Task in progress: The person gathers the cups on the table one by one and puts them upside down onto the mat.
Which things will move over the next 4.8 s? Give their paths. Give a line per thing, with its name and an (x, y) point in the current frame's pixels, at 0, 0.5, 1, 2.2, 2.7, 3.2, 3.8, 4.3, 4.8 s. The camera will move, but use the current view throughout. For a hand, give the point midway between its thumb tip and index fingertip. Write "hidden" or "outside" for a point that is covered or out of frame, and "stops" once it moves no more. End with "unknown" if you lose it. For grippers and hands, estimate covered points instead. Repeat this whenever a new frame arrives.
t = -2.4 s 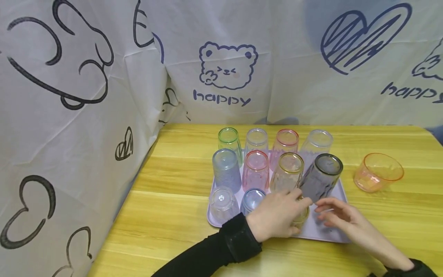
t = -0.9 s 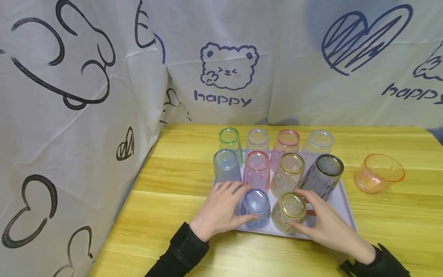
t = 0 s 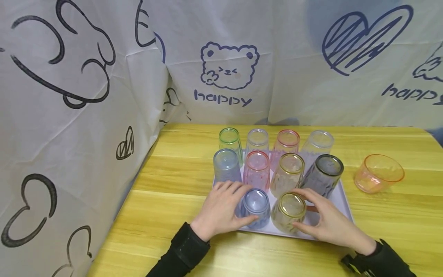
left hand: (252, 199) (252, 199) (251, 199) (282, 177) (324, 171) (349, 166) (349, 167) (348, 168) (349, 171)
right hand: (285, 204) (285, 204) (286, 204) (331, 188) (370, 166) (384, 156) (369, 157) (360, 158) (357, 162)

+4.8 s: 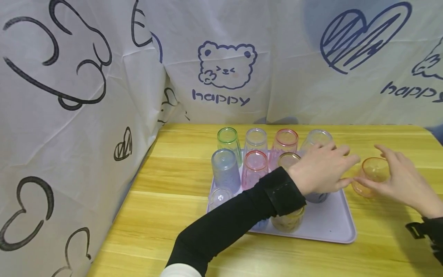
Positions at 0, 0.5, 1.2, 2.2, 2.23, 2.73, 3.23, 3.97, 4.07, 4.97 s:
short orange-pink glass cup: (374, 177) (374, 177) (377, 179) (379, 193) (379, 193) (360, 201) (351, 204) (345, 205) (345, 205) (335, 213)
left hand: (348, 170) (347, 176) (348, 175) (340, 176) (340, 176) (345, 187) (349, 204) (342, 209) (341, 208) (338, 211)
right hand: (356, 161) (352, 167) (357, 169) (371, 178) (371, 179) (360, 185) (351, 190) (342, 189) (342, 188) (345, 187)

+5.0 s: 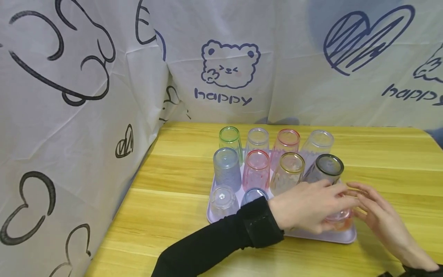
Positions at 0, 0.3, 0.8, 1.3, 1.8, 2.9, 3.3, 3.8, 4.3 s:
short orange-pink glass cup: (336, 213) (333, 214) (329, 215) (326, 214) (323, 217) stops
left hand: (339, 211) (340, 212) (334, 215) (333, 214) (312, 199) (250, 197) (252, 197) (253, 197) (251, 194)
right hand: (346, 187) (345, 192) (345, 194) (342, 197) (340, 195) (295, 204) (294, 204) (295, 204) (301, 202)

